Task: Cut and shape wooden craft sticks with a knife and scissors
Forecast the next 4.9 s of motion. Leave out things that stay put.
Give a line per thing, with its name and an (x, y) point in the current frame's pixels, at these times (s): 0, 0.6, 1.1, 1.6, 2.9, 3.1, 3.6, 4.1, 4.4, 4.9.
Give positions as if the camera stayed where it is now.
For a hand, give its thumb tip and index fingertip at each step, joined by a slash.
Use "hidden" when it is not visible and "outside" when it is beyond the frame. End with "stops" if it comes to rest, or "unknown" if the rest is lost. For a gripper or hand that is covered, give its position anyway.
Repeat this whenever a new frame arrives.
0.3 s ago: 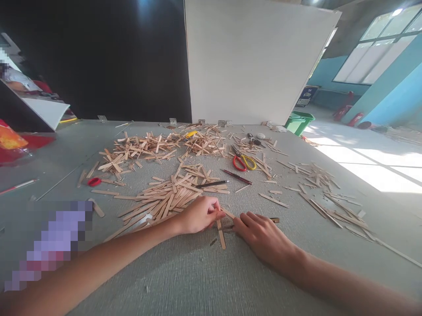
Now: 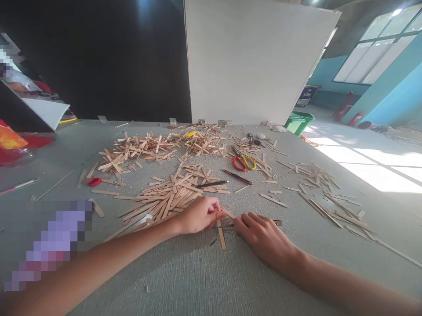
metal utility knife: (256, 225) (257, 231) (256, 244) (258, 238) (249, 244) stops
marked wooden craft stick: (221, 234) (223, 230) (224, 221) (226, 212) (224, 208) (228, 205) (226, 205) (228, 203) stops
left hand: (232, 212)/(217, 216) (231, 209)/(218, 214) (234, 216)/(222, 213) (233, 218)/(226, 213) (227, 220)/(223, 222) (231, 216)/(226, 219) (232, 211)/(225, 218) (230, 206)/(222, 214) (225, 210)/(223, 214) (222, 218)/(222, 224)
right hand: (241, 227)/(238, 230) (236, 237)/(238, 237) (239, 249)/(227, 238) (242, 241)/(228, 230) (241, 238)/(220, 225) (242, 236)/(223, 221) (243, 234)/(224, 219) stops

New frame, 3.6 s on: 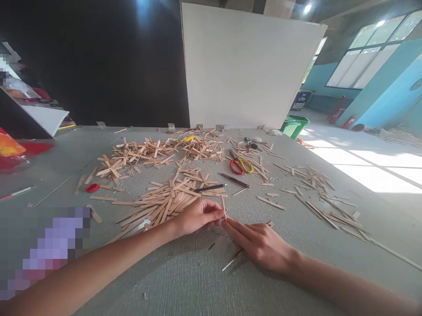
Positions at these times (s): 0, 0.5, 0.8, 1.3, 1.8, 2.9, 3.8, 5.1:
left hand: (229, 214)/(223, 222) (227, 209)/(220, 217) (223, 213)/(220, 218) (220, 221)/(220, 227) (220, 219)/(220, 224) (219, 210)/(215, 215) (219, 209)/(215, 214) (222, 205)/(218, 212)

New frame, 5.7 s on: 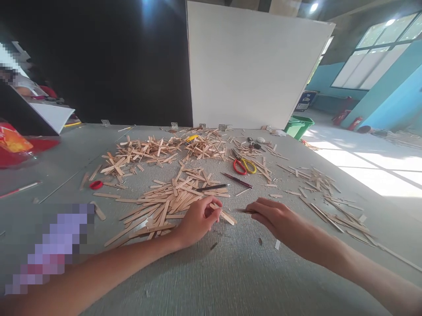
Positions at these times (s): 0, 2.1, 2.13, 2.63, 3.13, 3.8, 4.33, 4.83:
metal utility knife: (254, 212) (253, 224) stops
left hand: (223, 209)/(222, 210) (225, 209)/(223, 216) (225, 209)/(223, 216) (225, 209)/(223, 216) (225, 208)/(223, 217) stops
right hand: (254, 213)/(248, 217) (257, 230)/(235, 225) stops

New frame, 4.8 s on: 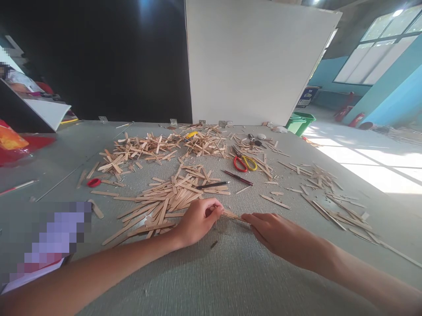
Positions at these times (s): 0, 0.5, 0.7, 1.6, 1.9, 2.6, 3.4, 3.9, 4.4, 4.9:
metal utility knife: (254, 222) (254, 221) (255, 220) (258, 217) (258, 218) (255, 215) (251, 225) (237, 233) (238, 229) (252, 222)
marked wooden craft stick: (226, 212) (227, 216) (227, 217) (228, 217) (229, 218) (227, 218) (226, 209) (226, 215) (228, 209) (220, 202)
left hand: (226, 207)/(222, 218) (228, 220)/(225, 227) (226, 221)/(225, 229) (226, 220)/(218, 233) (225, 222)/(218, 233) (226, 223)/(218, 234) (225, 212)/(218, 227) (224, 216)/(212, 230) (224, 212)/(218, 227) (220, 205)/(216, 221)

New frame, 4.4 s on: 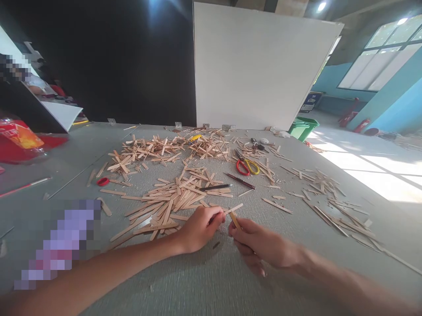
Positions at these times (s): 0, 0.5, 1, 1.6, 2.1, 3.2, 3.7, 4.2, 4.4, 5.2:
metal utility knife: (240, 230) (254, 224) (268, 218) (267, 220) (272, 202) (273, 200) (277, 198) (297, 196) (286, 215) (267, 231)
marked wooden craft stick: (231, 211) (223, 204) (236, 190) (240, 194) (240, 197) (226, 198) (230, 231) (222, 246) (226, 243) (229, 241)
left hand: (227, 213)/(221, 228) (223, 207)/(219, 222) (229, 196)/(230, 214) (228, 201)/(234, 219) (229, 204)/(228, 213) (221, 200)/(213, 215) (231, 230)/(228, 228) (218, 248)/(232, 228) (223, 261)/(240, 238) (229, 259)/(242, 234)
right hand: (228, 230)/(237, 238) (250, 225)/(257, 235) (265, 218)/(265, 224) (263, 218)/(266, 224) (262, 198)/(269, 208) (269, 200)/(276, 208) (266, 182)/(257, 186) (264, 194)/(262, 202) (255, 218)/(253, 222) (233, 227)/(246, 239)

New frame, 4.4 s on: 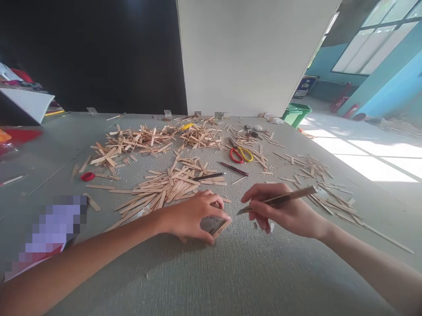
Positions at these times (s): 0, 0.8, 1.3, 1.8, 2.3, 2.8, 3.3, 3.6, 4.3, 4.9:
metal utility knife: (278, 199) (260, 216) (258, 219) (258, 218) (257, 219) (260, 224) (261, 222) stops
left hand: (217, 246)/(233, 224) (223, 244)/(236, 220) (227, 243)/(236, 217) (229, 247)/(236, 221) (230, 242)/(236, 223) stops
right hand: (247, 204)/(245, 208) (227, 214)/(240, 224) (226, 217)/(237, 226) (226, 215)/(240, 225) (226, 217)/(239, 228) (227, 216)/(241, 228) stops

